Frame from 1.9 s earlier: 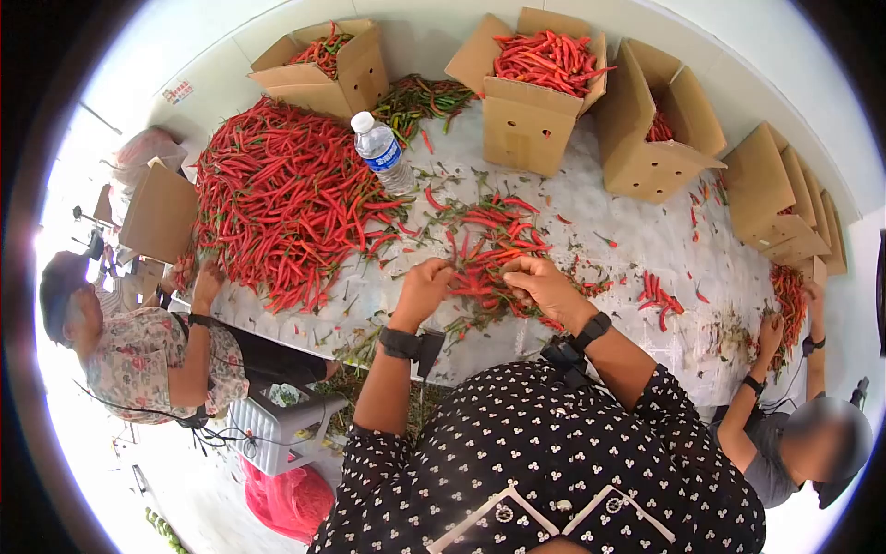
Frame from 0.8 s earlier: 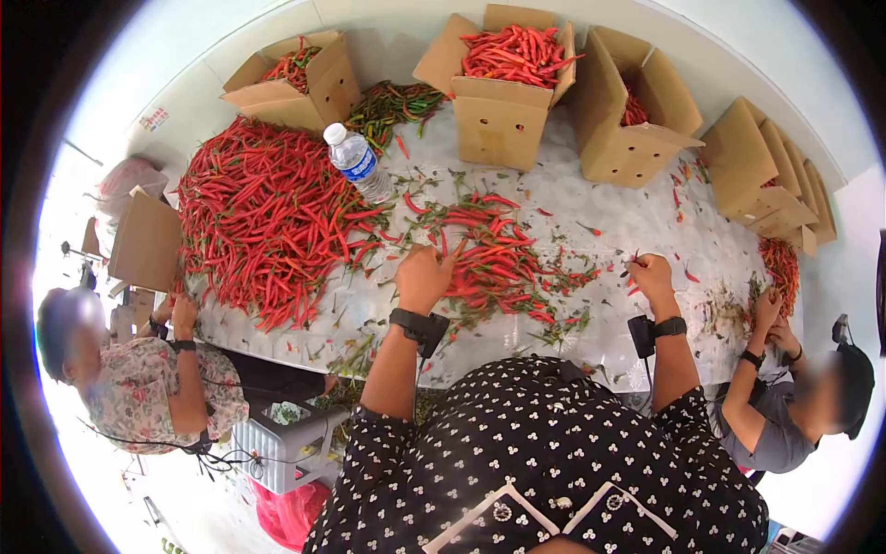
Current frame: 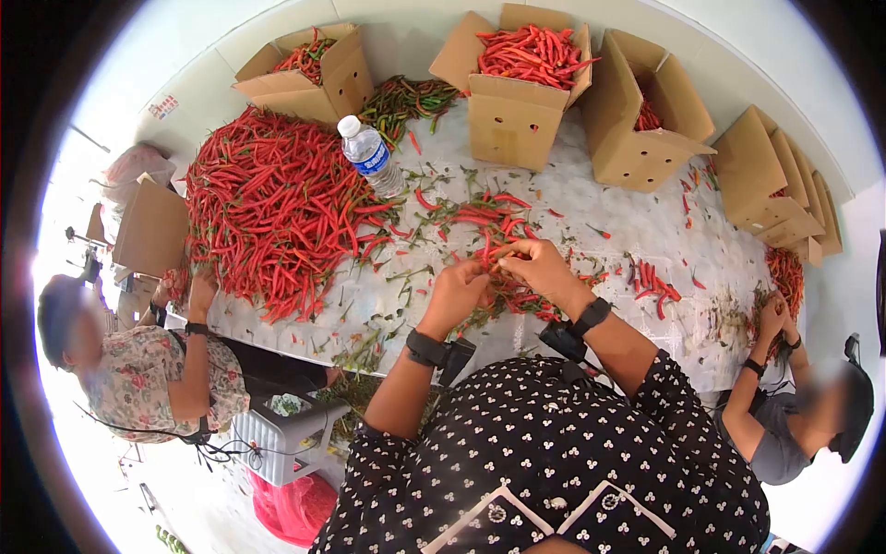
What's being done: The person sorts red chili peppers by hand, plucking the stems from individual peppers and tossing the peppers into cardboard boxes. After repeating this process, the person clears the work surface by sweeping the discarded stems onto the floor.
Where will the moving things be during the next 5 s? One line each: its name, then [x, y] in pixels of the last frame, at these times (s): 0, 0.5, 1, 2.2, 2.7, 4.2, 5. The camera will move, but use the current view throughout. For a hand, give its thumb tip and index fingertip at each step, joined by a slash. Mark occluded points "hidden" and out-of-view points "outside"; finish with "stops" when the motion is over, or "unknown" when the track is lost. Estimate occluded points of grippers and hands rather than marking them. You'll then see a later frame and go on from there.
small bunch of red chili peppers: [489, 258] [509, 265] [531, 272] [585, 276] [533, 256] [553, 285] [575, 264]
left hand: [486, 277]/[489, 280] [481, 268]/[481, 275] [521, 294]/[521, 288] [495, 270]/[493, 266] [507, 275]/[505, 274] [486, 274]/[485, 270] [463, 273]/[464, 264]
right hand: [501, 263]/[499, 260] [573, 268]/[574, 260] [530, 264]/[529, 275] [583, 263]/[581, 275] [523, 265]/[523, 263] [543, 262]/[540, 268] [560, 275]/[565, 272]

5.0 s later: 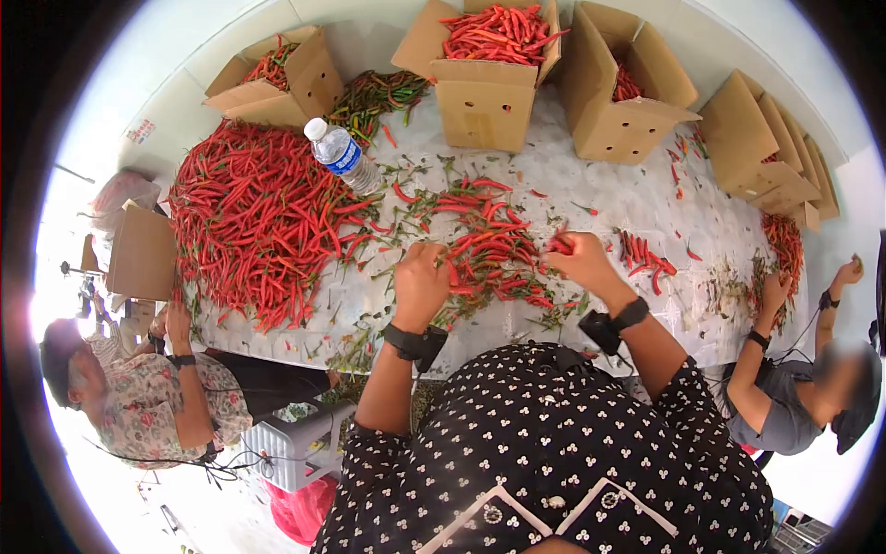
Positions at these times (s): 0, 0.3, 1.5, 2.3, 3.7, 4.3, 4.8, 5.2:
small bunch of red chili peppers: [561, 245] [631, 253] hidden hidden hidden hidden hidden hidden
bunch of red chili peppers: hidden hidden [521, 271] [494, 261] [496, 269] [504, 270] stops
left hand: [446, 264]/[445, 255] [467, 294]/[471, 281] [431, 259]/[426, 264] [477, 272]/[476, 245] [474, 267]/[476, 264] [429, 266]/[424, 265] [472, 282]/[469, 279] [481, 262]/[482, 256]
right hand: [546, 257]/[552, 254] [619, 262]/[630, 259] [508, 266]/[512, 270] [479, 263]/[476, 256] [481, 278]/[477, 273] [495, 267]/[496, 265] [493, 277]/[497, 274] [489, 278]/[485, 269]

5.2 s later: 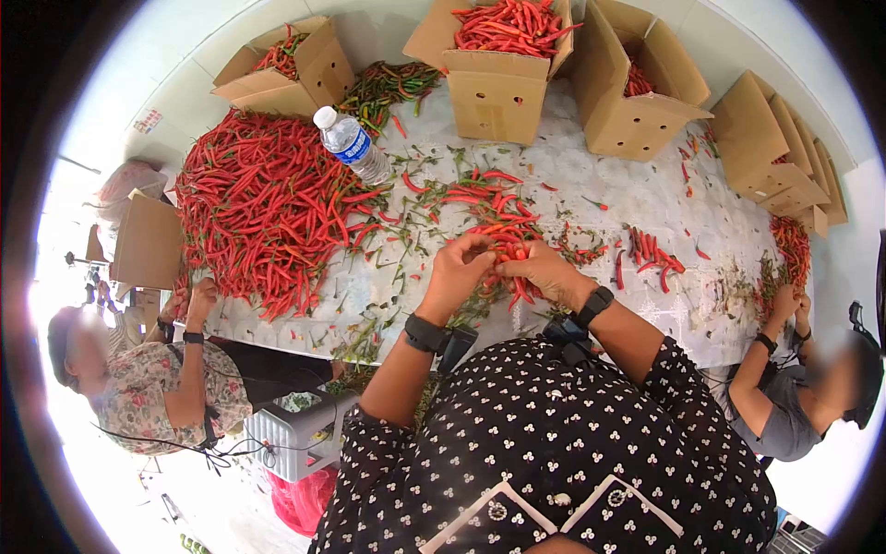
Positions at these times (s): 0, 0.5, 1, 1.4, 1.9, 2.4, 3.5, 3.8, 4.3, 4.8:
bunch of red chili peppers: [515, 266] [529, 270] [647, 242] [559, 254] [546, 251] [632, 214] hidden hidden hidden hidden
handful of red chili peppers: hidden hidden hidden hidden hidden hidden hidden [518, 243] [521, 253] [572, 257]
left hand: [490, 254]/[491, 248] [510, 271]/[507, 267] [487, 279]/[482, 273] [505, 258]/[503, 262] [519, 250]/[520, 261] [467, 273]/[463, 273] [506, 246]/[509, 229] [508, 244]/[506, 237] [509, 241]/[511, 251] [523, 285]/[513, 277]
right hand: [498, 270]/[494, 261] [516, 246]/[513, 246] [632, 245]/[635, 245] [545, 261]/[545, 260] [531, 270]/[527, 260] [622, 222]/[622, 211] [548, 249]/[545, 244] [521, 251]/[515, 242] [528, 262]/[517, 250] [563, 266]/[562, 262]

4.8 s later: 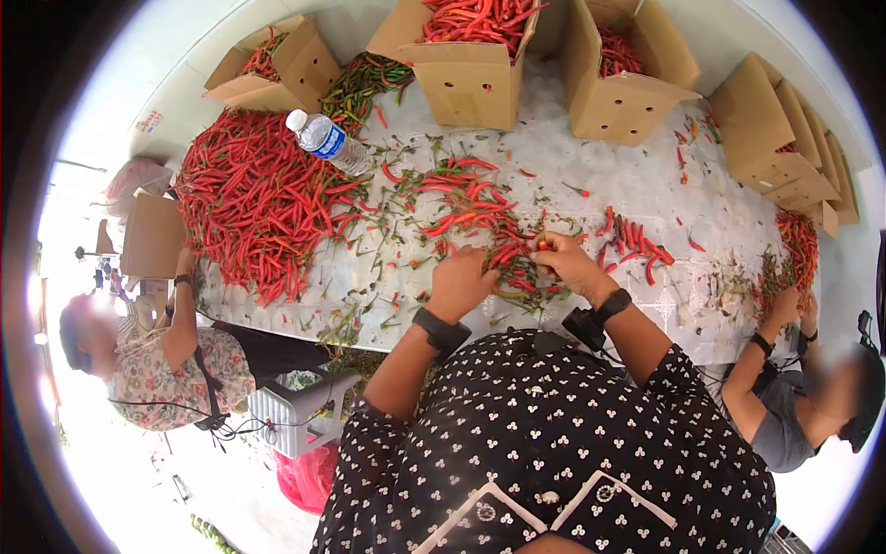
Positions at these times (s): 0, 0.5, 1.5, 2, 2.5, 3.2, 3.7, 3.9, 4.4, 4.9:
handful of red chili peppers: [543, 247] [527, 239] [553, 250] [541, 243] [541, 245] [526, 245] [528, 253] [555, 241] [550, 251] [586, 226]
left hand: [491, 274]/[481, 266] [508, 269]/[495, 272] [500, 268]/[496, 262] [501, 284]/[506, 278] [497, 273]/[497, 263] [506, 268]/[498, 265] [500, 254]/[501, 258] [473, 251]/[468, 247] [505, 274]/[499, 267] [480, 248]/[470, 250]
right hand: [533, 255]/[533, 251] [511, 247]/[512, 250] [537, 254]/[533, 254] [534, 245]/[535, 259] [530, 258]/[522, 259] [512, 256]/[507, 255] [512, 270]/[510, 265] [543, 247]/[535, 251] [532, 262]/[535, 263] [565, 233]/[563, 234]

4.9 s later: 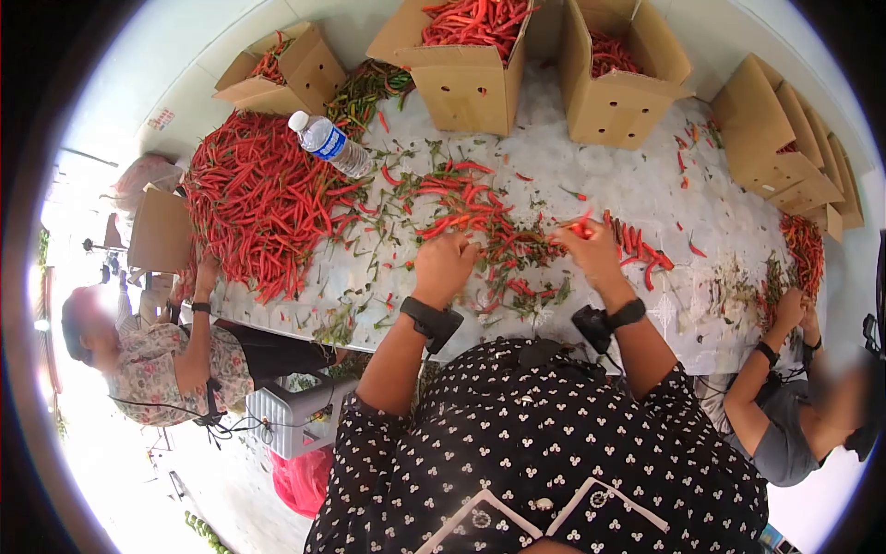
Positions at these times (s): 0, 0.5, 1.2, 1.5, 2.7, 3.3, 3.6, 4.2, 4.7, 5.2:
handful of red chili peppers: [580, 227] [592, 236] [585, 231] [532, 227] [518, 232] [499, 209] [497, 213] [513, 226] [528, 229] [532, 202]
left hand: [474, 249]/[464, 251] [509, 249]/[501, 242] [490, 239]/[486, 225] [494, 243]/[493, 224] [454, 226]/[449, 220] [463, 211]/[476, 213] [473, 222]/[488, 217] [484, 232]/[483, 232] [487, 224]/[482, 229] [494, 237]/[495, 241]
right hand: [558, 234]/[557, 235] [578, 241]/[581, 232] [569, 239]/[582, 244] [522, 240]/[532, 241] [508, 247]/[507, 237] [481, 221]/[478, 218] [481, 224]/[478, 222] [494, 224]/[494, 219] [506, 217]/[508, 215] [512, 205]/[511, 207]

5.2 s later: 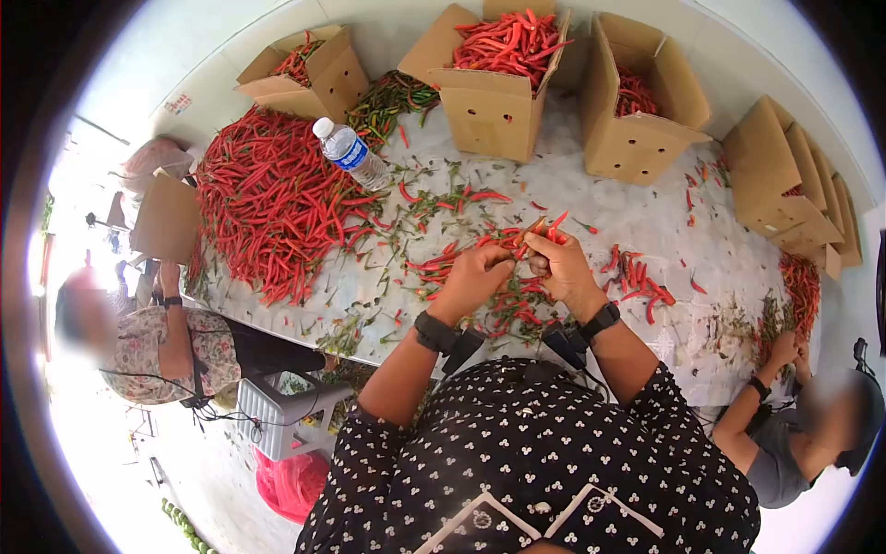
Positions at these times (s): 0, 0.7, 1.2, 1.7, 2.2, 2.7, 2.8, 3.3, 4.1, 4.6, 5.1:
handful of red chili peppers: [550, 234] [562, 229] [610, 241] [620, 253] [579, 263] [532, 248] [512, 244] [519, 246] [563, 241] [561, 251] [544, 243]
left hand: [509, 265]/[510, 269] [456, 243]/[454, 253] [406, 268]/[402, 254] [456, 269]/[459, 262] [448, 273]/[448, 262] [476, 241]/[469, 247] [488, 239]/[482, 249] [492, 252]/[497, 257] [514, 290]/[508, 288] [498, 245]/[491, 241] [508, 261]/[506, 254]
right hand: [530, 235]/[528, 237] [541, 230]/[538, 236] [597, 242]/[594, 245] [611, 259]/[616, 256] [568, 275]/[580, 274] [515, 260]/[517, 260] [492, 258]/[491, 256] [501, 255]/[501, 254] [548, 246]/[548, 249] [548, 251]/[545, 254] [523, 247]/[520, 245]

